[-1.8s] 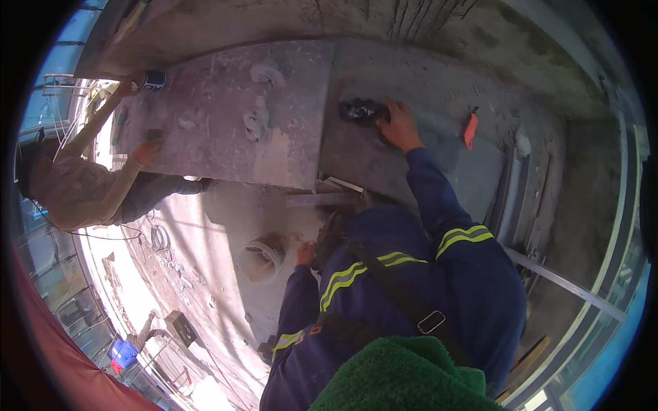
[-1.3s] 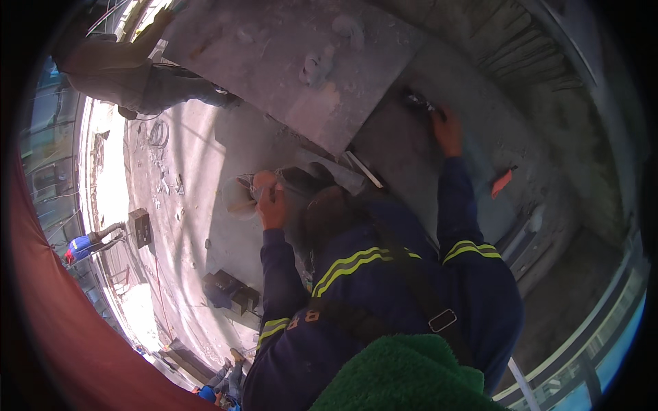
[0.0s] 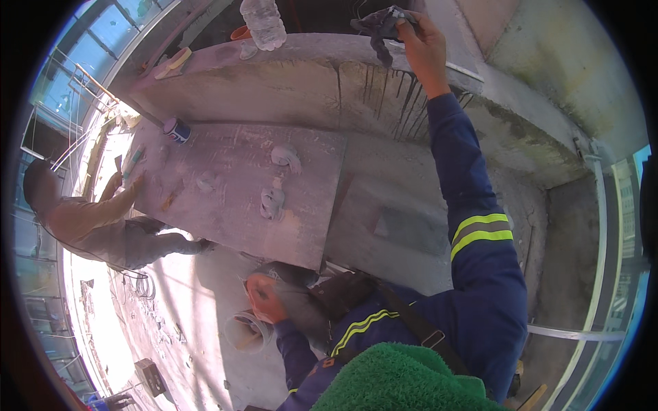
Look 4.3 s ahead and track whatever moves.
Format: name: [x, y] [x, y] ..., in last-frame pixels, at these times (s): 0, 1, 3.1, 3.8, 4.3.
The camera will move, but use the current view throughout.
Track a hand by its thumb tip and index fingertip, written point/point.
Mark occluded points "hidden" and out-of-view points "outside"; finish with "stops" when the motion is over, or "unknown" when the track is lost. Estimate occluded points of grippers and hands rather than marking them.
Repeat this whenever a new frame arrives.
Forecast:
dark crumpled rag: [380, 28] [343, 45] stops
left hand: [262, 283]/[254, 282] [265, 288]/[258, 287] [287, 288]/[278, 286] [268, 279]/[257, 274] [266, 280]/[255, 275]
right hand: [398, 21]/[397, 15] [409, 42]/[415, 31] [425, 47]/[434, 39] [413, 53]/[421, 50] [412, 52]/[420, 48]

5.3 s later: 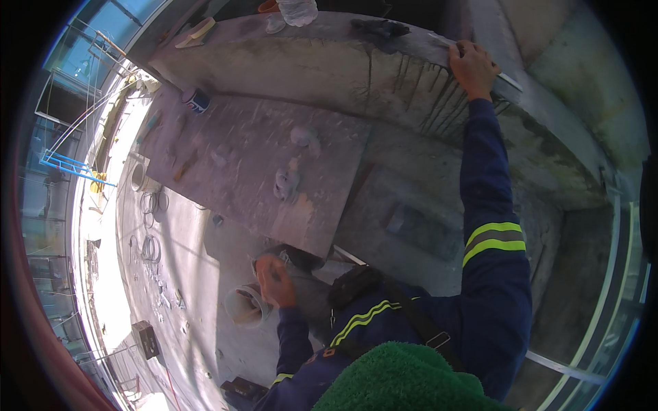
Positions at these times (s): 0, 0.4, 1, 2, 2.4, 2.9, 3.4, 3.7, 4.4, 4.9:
flat grey tapered scraper: hidden hidden hidden hidden hidden hidden hidden [460, 164] [463, 161] [466, 60]
right hand: [455, 48]/[462, 43] [455, 48]/[462, 44] [457, 46]/[463, 40] [457, 46]/[466, 38] [457, 44]/[467, 38] [457, 45]/[466, 39] [457, 47]/[466, 36] [468, 117]/[473, 108] [463, 172]/[470, 168] [474, 76]/[477, 62]

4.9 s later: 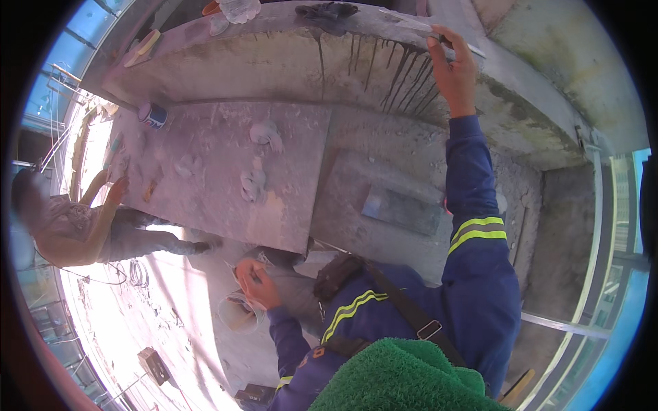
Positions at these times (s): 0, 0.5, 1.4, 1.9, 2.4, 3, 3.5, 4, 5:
flat grey tapered scraper: [419, 31] [404, 30] stops
small pale rectangular piece: hidden hidden [442, 137] [384, 86] [391, 84] [295, 43] [192, 28] hidden hidden
right hand: [431, 46]/[432, 32] [450, 61]/[453, 51] [436, 148]/[441, 143] [380, 103]/[382, 84] [385, 102]/[389, 82] [302, 66]/[305, 47] [189, 37]/[191, 25] [187, 33]/[191, 25] [423, 11]/[429, 7]

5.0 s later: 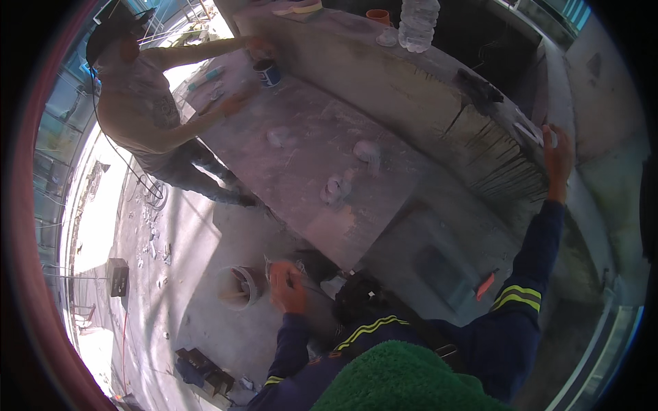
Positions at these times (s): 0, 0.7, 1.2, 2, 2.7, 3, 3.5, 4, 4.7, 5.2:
orange utility knife: [485, 285] [485, 285] [485, 285] [485, 285] [492, 279] [493, 281] [483, 294] [490, 290] [433, 199] [412, 175]
left hand: [293, 273]/[287, 269] [365, 323]/[364, 306] [355, 321]/[356, 305] [277, 355]/[273, 342] [292, 285]/[283, 275] [300, 277]/[293, 267] [296, 257]/[288, 263] [295, 257]/[287, 260] [299, 262]/[294, 264] [300, 269]/[295, 271]

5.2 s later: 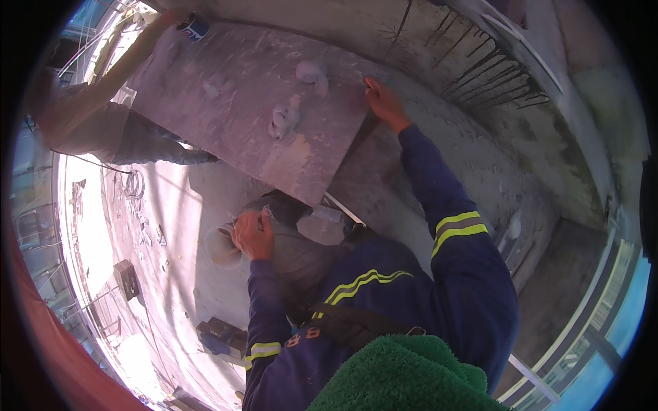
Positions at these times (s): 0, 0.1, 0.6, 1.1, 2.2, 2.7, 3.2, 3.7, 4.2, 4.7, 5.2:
dark crumpled rag: outside outside outside outside outside outside outside [334, 152] [353, 173] [334, 167] [336, 167]
orange utility knife: [367, 86] [363, 77] [361, 80] [387, 104] [395, 110] [401, 64] [451, 6] [377, 151] [376, 154] [364, 174] [355, 181]
left hand: [265, 213]/[261, 217] [265, 214]/[261, 218] [266, 213]/[262, 217] [267, 209]/[263, 213] [267, 210]/[262, 215] [265, 211]/[261, 216] [265, 203]/[261, 206] [358, 176]/[344, 153] [357, 177]/[351, 165] [330, 170]/[338, 160] [339, 170]/[341, 162]
right hand: [364, 87]/[367, 77] [361, 81]/[363, 70] [367, 87]/[363, 77] [387, 101]/[384, 95] [398, 114]/[391, 103] [398, 74]/[402, 59] [433, 3]/[436, 5] [362, 154]/[361, 156] [362, 155]/[360, 149] [369, 167]/[359, 162] [359, 175]/[349, 174]

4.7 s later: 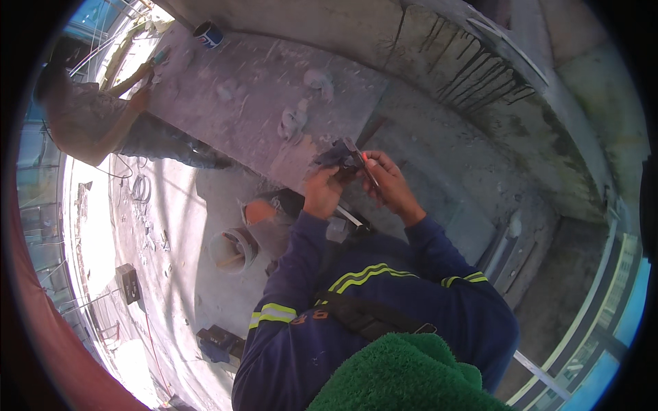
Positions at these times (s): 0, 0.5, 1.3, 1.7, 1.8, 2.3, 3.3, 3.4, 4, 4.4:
dark crumpled rag: [337, 159] [339, 160] [336, 164] [317, 158] [344, 159] [340, 157] [364, 162] stops
orange utility knife: [365, 164] [357, 172] [360, 180] [382, 169] [377, 172] [377, 175] [406, 174] [406, 172] [399, 162] [406, 168]
left hand: [334, 163]/[341, 155] [342, 164]/[344, 157] [320, 155]/[323, 153] [317, 160]/[319, 149] [327, 166]/[330, 151] [317, 162]/[342, 152] [298, 172]/[286, 173] [292, 175]/[270, 175] [313, 194]/[280, 194] [292, 187]/[295, 191]
right hand: [370, 159]/[361, 157] [361, 168]/[352, 168] [367, 181]/[359, 181] [391, 171]/[380, 171] [384, 171]/[372, 169] [385, 170]/[373, 168] [411, 165]/[402, 167] [410, 163]/[402, 166] [405, 156]/[397, 159] [412, 161]/[404, 164]

